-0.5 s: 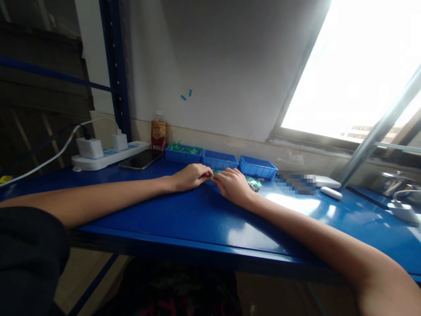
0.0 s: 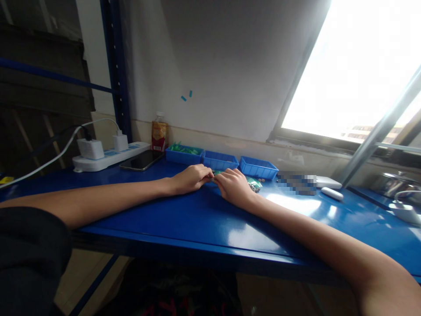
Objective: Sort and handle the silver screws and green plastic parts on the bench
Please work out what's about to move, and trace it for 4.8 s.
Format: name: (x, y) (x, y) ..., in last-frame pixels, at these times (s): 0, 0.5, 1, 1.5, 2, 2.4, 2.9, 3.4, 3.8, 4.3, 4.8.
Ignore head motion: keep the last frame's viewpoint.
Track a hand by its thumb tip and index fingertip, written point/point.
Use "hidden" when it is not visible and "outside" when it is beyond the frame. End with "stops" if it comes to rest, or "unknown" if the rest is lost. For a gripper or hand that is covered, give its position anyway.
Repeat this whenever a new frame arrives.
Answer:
right hand: (216, 182)/(218, 185) (216, 181)/(216, 181) (214, 182)/(218, 182) (215, 182)/(218, 184) (215, 181)/(219, 183) (214, 180)/(218, 183) (217, 180)/(215, 175) (218, 179)/(215, 178) (216, 179)/(216, 175) stops

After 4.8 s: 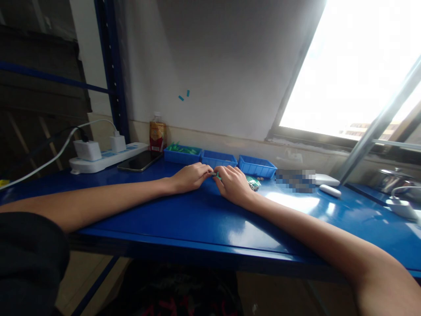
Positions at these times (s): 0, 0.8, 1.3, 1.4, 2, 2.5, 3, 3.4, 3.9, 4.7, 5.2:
silver screw with green plastic sleeve: (214, 173) (213, 174) (226, 167) (231, 163) (238, 161) hidden hidden hidden hidden hidden hidden
left hand: (211, 175)/(213, 176) (210, 175)/(213, 175) (211, 180)/(214, 176) (210, 180)/(213, 179) (211, 181)/(213, 179) (214, 187)/(219, 181) (211, 184)/(215, 180) (211, 182)/(211, 181) stops
right hand: (215, 177)/(216, 174) (216, 178)/(215, 174) (227, 169)/(227, 166) (232, 165)/(232, 163) (237, 163)/(239, 162) (224, 174)/(225, 176) (219, 182)/(215, 179) (217, 185)/(214, 182) stops

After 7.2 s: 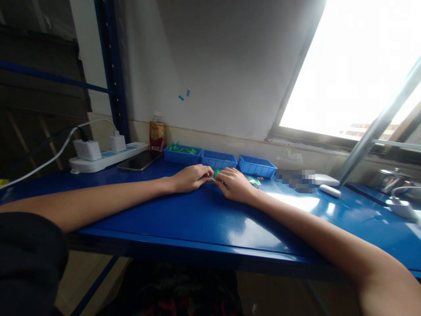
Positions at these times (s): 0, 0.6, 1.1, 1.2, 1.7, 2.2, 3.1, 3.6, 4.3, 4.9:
silver screw with green plastic sleeve: (213, 180) (212, 181) (213, 179) (214, 179) (215, 178) (214, 178) (214, 177) (216, 175) (234, 160) hidden
left hand: (211, 180)/(212, 179) (211, 177)/(210, 181) (213, 185)/(212, 180) (212, 183)/(211, 180) (213, 181)/(212, 183) (211, 183)/(212, 181) (212, 182)/(212, 179) (212, 177)/(212, 179) (212, 181)/(213, 169) (209, 179)/(212, 171)
right hand: (216, 183)/(218, 185) (213, 187)/(215, 182) (216, 180)/(218, 182) (216, 180)/(218, 182) (216, 181)/(216, 180) (216, 179)/(221, 184) (215, 179)/(218, 180) (219, 176)/(219, 175) (235, 162)/(238, 160) (233, 163)/(237, 156)

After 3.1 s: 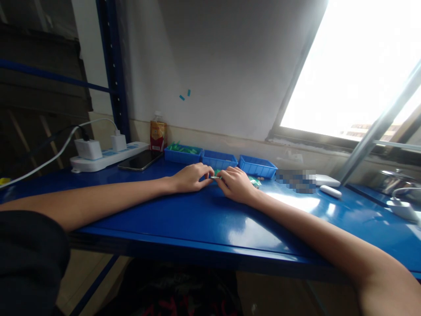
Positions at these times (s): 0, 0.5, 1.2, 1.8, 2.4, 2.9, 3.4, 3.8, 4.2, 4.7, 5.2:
silver screw with green plastic sleeve: (214, 177) (217, 174) (235, 160) hidden hidden hidden hidden hidden hidden hidden hidden
silver screw with green plastic sleeve: hidden hidden hidden hidden (206, 175) (214, 177) stops
left hand: (212, 182)/(213, 179) (213, 177)/(212, 179) (212, 181)/(213, 169) (209, 178)/(212, 171) (204, 175)/(203, 175) (212, 178)/(213, 178) (211, 180)/(214, 174) (213, 179)/(212, 177) stops
right hand: (216, 179)/(219, 180) (219, 176)/(219, 175) (236, 162)/(239, 161) (233, 163)/(237, 156) (223, 168)/(224, 164) (215, 183)/(218, 180) (217, 178)/(218, 179) (216, 181)/(217, 178) (216, 180)/(218, 180) (216, 179)/(218, 179) (216, 181)/(216, 177)

